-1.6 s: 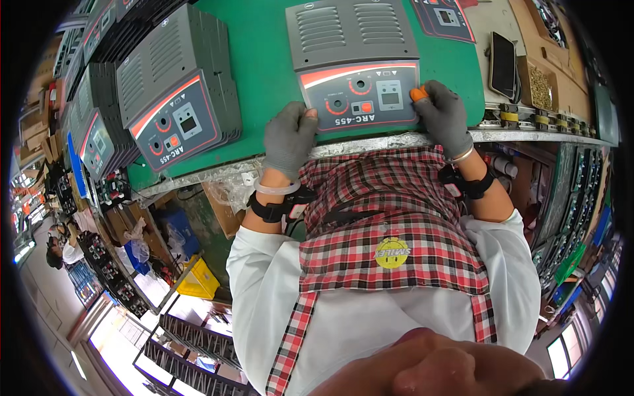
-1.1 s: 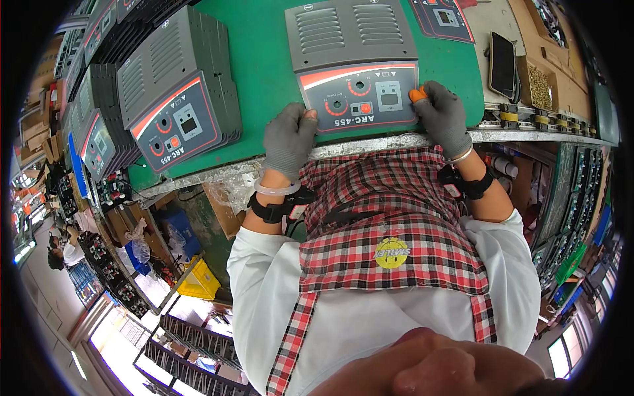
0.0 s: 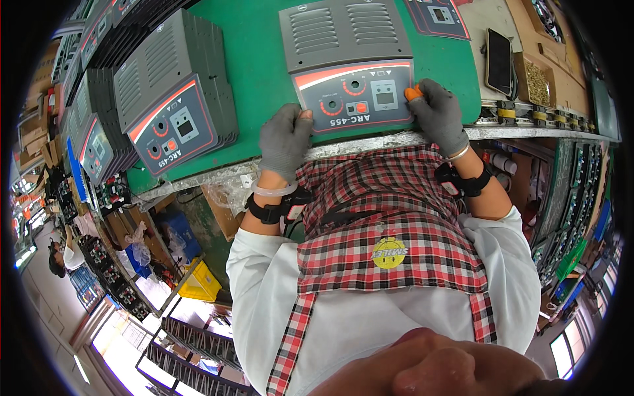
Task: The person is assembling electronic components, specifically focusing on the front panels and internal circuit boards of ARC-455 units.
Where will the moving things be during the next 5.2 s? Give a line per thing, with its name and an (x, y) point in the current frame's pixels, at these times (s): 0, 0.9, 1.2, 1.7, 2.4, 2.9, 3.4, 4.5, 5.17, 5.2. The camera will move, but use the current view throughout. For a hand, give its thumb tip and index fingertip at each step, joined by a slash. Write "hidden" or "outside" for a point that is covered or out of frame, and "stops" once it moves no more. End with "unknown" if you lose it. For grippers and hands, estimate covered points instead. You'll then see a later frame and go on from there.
grey vented front panel with ARC-455 label: (349, 65) (350, 61) (350, 56) (191, 78) (165, 89) stops
grey vented metal front panel: hidden hidden outside outside outside outside outside (354, 52) (340, 33) (340, 33)
ARC-455 adhesive faceplate label: (437, 14) (437, 14) (437, 14) (437, 14) (437, 14) (437, 14) (437, 14) (439, 2) (387, 59) (392, 78)
left hand: (307, 113)/(302, 123) (310, 106)/(305, 114) (316, 97)/(295, 94) (172, 141)/(152, 131) (142, 136)/(152, 128) (300, 135)/(298, 125) (299, 133)/(296, 123) (338, 119)/(327, 86) (359, 133)/(343, 110) (363, 134)/(350, 116)
right hand: (412, 99)/(416, 92) (410, 91)/(419, 87) (410, 83)/(423, 70) (304, 99)/(295, 54) (221, 109)/(222, 79) outside outside (437, 3)/outside (396, 38)/(388, 20) (376, 57)/(370, 36)

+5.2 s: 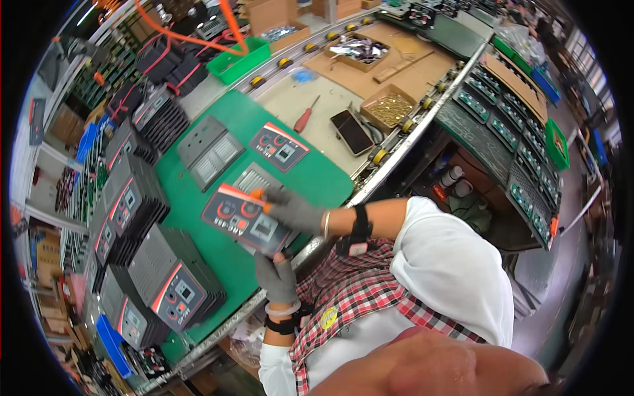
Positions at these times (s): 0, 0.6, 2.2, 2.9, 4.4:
ARC-455 adhesive faceplate label: (247, 219) (243, 257) (249, 253) (269, 222) (278, 274)
white label backing paper: hidden (242, 257) (256, 274) (271, 365) (252, 339)
left hand: (280, 253)/(273, 249) (292, 262)/(293, 266) (254, 298)/(255, 297) (273, 381)/(273, 381) (257, 297)/(269, 298)
right hand: (266, 207)/(260, 196) (268, 248)/(283, 273) (276, 219)/(280, 233) (298, 183)/(298, 198) (341, 258)/(316, 254)

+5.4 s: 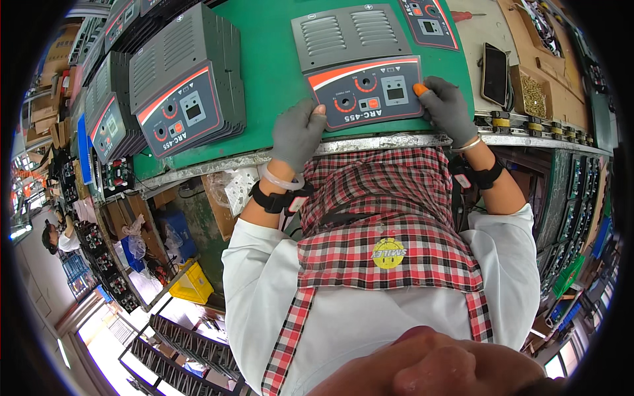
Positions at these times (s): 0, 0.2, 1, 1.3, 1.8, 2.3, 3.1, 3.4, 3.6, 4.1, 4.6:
right hand: (419, 91)/(420, 94) (416, 95)/(418, 92) (416, 97)/(419, 93) (416, 96)/(418, 92) (415, 95)/(418, 91) (417, 99)/(419, 93) (416, 100)/(419, 94) (414, 99)/(418, 93) (415, 100)/(418, 94) (410, 93)/(419, 91) (409, 91)/(411, 67)

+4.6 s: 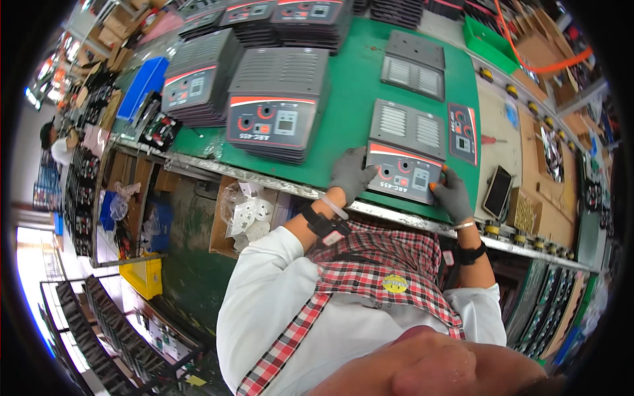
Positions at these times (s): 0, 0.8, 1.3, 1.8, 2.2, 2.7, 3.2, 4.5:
grey vented metal front panel: (406, 149) (277, 91) (282, 88) stops
grey vented metal front panel: (414, 65) (414, 65) (418, 75) (407, 161) (398, 150) (413, 148) stops
ARC-455 adhesive faceplate label: (402, 173) (274, 119) stops
ARC-455 adhesive faceplate label: (463, 133) (463, 133) (463, 133) (463, 133) (471, 134) (422, 175) (390, 171) (390, 178)
white label backing paper: hidden hidden hidden hidden hidden hidden (384, 165) (368, 171)
left hand: (374, 165)/(365, 151) (231, 111)/(217, 103) (345, 212)/(353, 195) (371, 165)/(363, 142) (372, 146)/(357, 126) (415, 198)/(412, 194) (423, 235)/(413, 221) (368, 208)/(358, 194)
right hand: (432, 185)/(438, 168) (327, 132)/(332, 109) (421, 109)/(423, 102) (465, 121)/(458, 112) (474, 151)/(483, 150) (427, 182)/(417, 164) (426, 200)/(385, 184) (413, 188)/(401, 184)

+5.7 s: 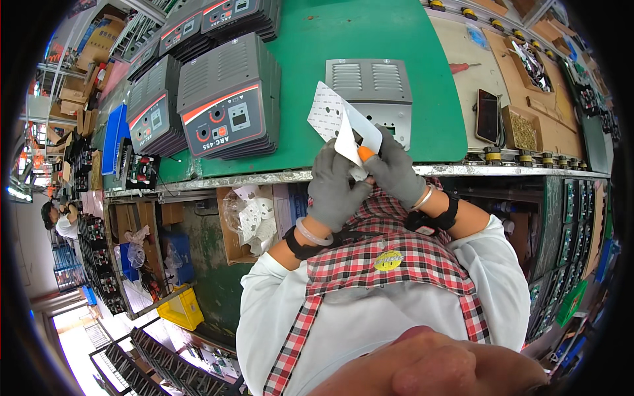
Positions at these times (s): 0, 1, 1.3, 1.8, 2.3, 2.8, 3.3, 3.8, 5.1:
ARC-455 adhesive faceplate label: (349, 126) (348, 135) (348, 155) (343, 146) (351, 162) (363, 174) (393, 143) (395, 128) (364, 142)
white label backing paper: (339, 125) (335, 133) (331, 146) (341, 144) (340, 153) (311, 160) (246, 238) (257, 222) hidden
left hand: (368, 179)/(353, 153) (353, 176)/(350, 158) (324, 163)/(323, 166) (375, 198)/(352, 165) (341, 176)/(335, 163) (280, 159)/(277, 152) (235, 249)/(235, 248) (265, 238)/(259, 237) (320, 144)/(329, 145)
right hand: (366, 155)/(364, 133) (363, 163)/(365, 131) (379, 165)/(374, 141) (368, 161)/(366, 133) (375, 177)/(366, 146) (391, 179)/(376, 151) (429, 147)/(425, 133) (426, 143)/(424, 133) (427, 133)/(413, 134)

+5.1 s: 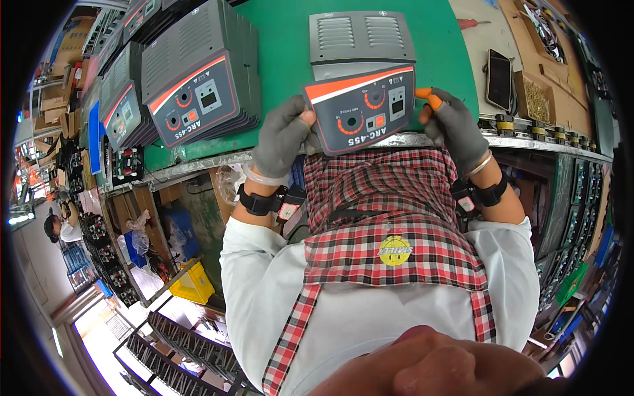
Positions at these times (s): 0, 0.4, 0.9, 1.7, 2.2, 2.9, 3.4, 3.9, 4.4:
ARC-455 adhesive faceplate label: (362, 109) (369, 96) stops
left hand: (308, 115)/(320, 114) (318, 89)/(316, 98) (322, 90)/(318, 99) stops
right hand: (437, 99)/(420, 98) (423, 88)/(424, 98) (418, 93)/(420, 99) stops

